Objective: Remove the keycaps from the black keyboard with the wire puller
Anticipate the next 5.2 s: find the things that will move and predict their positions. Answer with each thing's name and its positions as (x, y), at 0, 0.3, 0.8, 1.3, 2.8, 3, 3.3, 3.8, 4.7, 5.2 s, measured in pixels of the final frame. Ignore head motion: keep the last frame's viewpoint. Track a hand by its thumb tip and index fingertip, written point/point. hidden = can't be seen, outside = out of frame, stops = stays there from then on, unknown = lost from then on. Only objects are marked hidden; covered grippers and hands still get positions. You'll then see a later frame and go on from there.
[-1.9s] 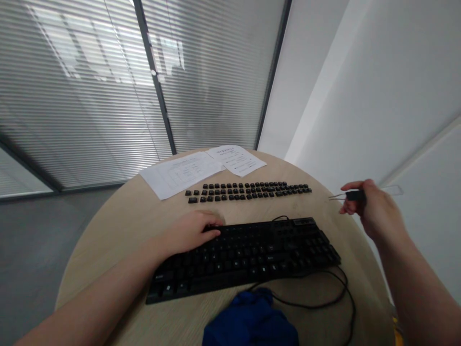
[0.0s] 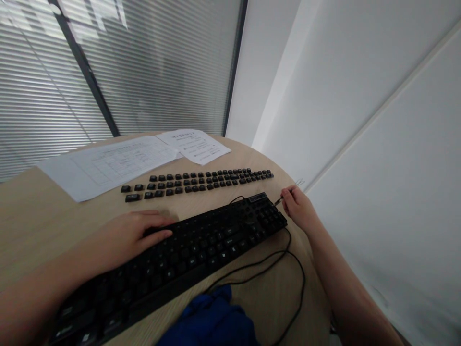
wire keycap puller: hidden (284, 197) (282, 198) hidden hidden (295, 198) (282, 208) (233, 278) (231, 259) hidden
long black keycap: hidden hidden hidden hidden hidden (273, 201) (250, 212) (199, 249) (206, 253) (280, 171)
left hand: (170, 231)/(178, 228) (170, 230)/(177, 228) (170, 229)/(177, 226) (170, 228)/(175, 228) (171, 230)/(177, 231) (171, 229)/(178, 227) (181, 236)/(191, 215) (186, 260)/(202, 248) (195, 251)/(208, 241) (169, 226)/(175, 215)

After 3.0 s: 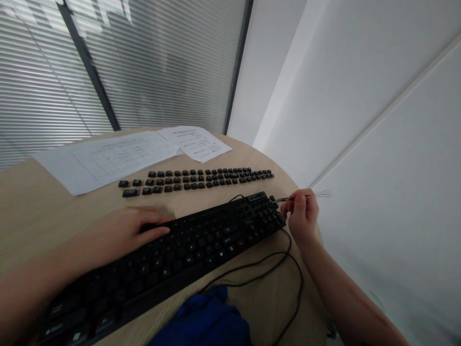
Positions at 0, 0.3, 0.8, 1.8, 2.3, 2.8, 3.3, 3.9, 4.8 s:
wire keycap puller: (295, 198) (281, 208) (229, 278) (228, 258) hidden hidden hidden hidden hidden
long black keycap: (273, 201) (249, 211) (195, 247) (201, 251) (280, 170) (277, 175) (277, 176) (277, 181) (277, 181)
left hand: (167, 226)/(175, 224) (177, 233)/(189, 211) (182, 257)/(199, 246) (191, 249)/(205, 240) (165, 222)/(172, 212) (164, 228)/(175, 223) (164, 227)/(176, 222) (166, 225)/(179, 223) (82, 227)/(106, 227)
right hand: (298, 194)/(292, 199) (281, 207)/(275, 210) (221, 290)/(217, 287) (207, 258)/(207, 245) (280, 177)/(280, 178) (278, 178)/(279, 181) (277, 178)/(279, 181) (297, 168)/(293, 169) (272, 199)/(260, 198)

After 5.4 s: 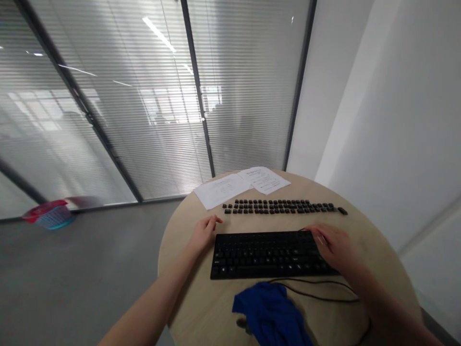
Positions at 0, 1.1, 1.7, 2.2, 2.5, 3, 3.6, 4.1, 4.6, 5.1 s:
wire keycap puller: hidden (267, 223) (283, 237) (276, 242) (281, 246) (292, 246) (270, 240) (230, 237) (232, 241) (230, 246)
left hand: (216, 215)/(221, 224) (223, 218)/(226, 224) (222, 220)/(225, 226) (212, 216)/(216, 223) (212, 218)/(215, 226) (214, 218)/(217, 225) (220, 222)/(221, 229) (228, 231)/(226, 240) (229, 235)/(227, 241) (230, 235)/(228, 240)
right hand: (313, 232)/(305, 233) (270, 204)/(258, 219) (284, 236)/(276, 233) (275, 245)/(266, 242) (280, 251)/(271, 248) (286, 248)/(281, 244) (264, 241)/(261, 242) (222, 240)/(226, 245) (223, 246)/(226, 251) (220, 253)/(224, 257)

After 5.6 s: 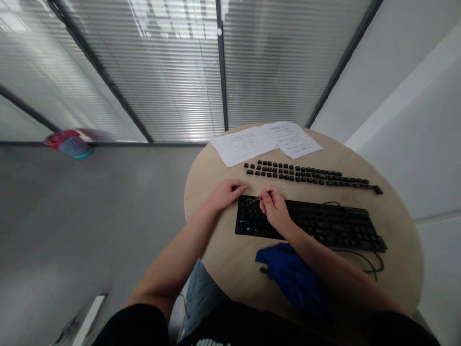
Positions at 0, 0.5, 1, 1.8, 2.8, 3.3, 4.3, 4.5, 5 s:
wire keycap puller: (265, 197) (264, 195) (263, 196) (265, 194) hidden hidden (257, 208) stops
wide black keycap: (248, 202) (244, 196) (236, 189) (245, 177) stops
left hand: (246, 189)/(245, 194) (250, 199)/(250, 197) (246, 195)/(246, 194) (242, 178)/(243, 177) (240, 180)/(244, 174) (246, 184)/(247, 184) (259, 196)/(251, 199) stops

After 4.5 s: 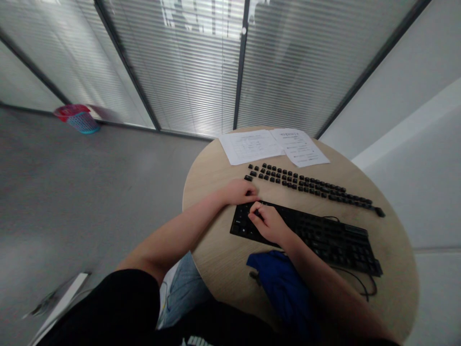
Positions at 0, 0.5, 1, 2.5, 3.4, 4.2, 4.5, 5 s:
wire keycap puller: (256, 211) (259, 211) (270, 198) (267, 199) (267, 199) (267, 200) (264, 198) (268, 208)
small black keycap: hidden hidden (253, 194) (255, 177) stops
left hand: (259, 199)/(249, 201) (257, 197)/(249, 199) (252, 195)/(253, 194) (253, 182)/(254, 181) (253, 180)/(255, 179) (247, 163)/(247, 167) (258, 164)/(252, 170) (265, 193)/(258, 196)
right hand: (248, 215)/(250, 220) (254, 209)/(254, 215) (267, 195)/(263, 201) (264, 194)/(258, 200) (263, 195)/(257, 201) (263, 195)/(258, 200) (258, 196)/(256, 198) (262, 206)/(261, 212)

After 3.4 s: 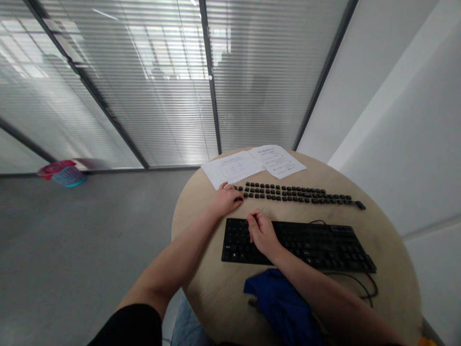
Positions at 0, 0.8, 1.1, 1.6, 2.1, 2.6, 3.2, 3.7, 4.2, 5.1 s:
wire keycap puller: (254, 218) (254, 219) (250, 218) (256, 227) (258, 230) (255, 236) (259, 234) (263, 227) (266, 220) (264, 219)
small black keycap: hidden hidden hidden hidden hidden hidden (247, 234) (252, 220) (245, 218) (250, 196)
left hand: (241, 201)/(243, 200) (231, 188)/(232, 190) (240, 187)/(237, 193) (253, 212)/(248, 217) (257, 217)/(249, 220) (257, 216)/(247, 220) (256, 215)/(245, 220) (252, 221)/(253, 219) (247, 228)/(251, 226) (248, 200)/(251, 199)
right hand: (248, 215)/(246, 222) (248, 215)/(247, 221) (242, 218)/(242, 220) (249, 227)/(251, 233) (250, 233)/(252, 238) (247, 240)/(249, 245) (254, 235)/(256, 241) unknown

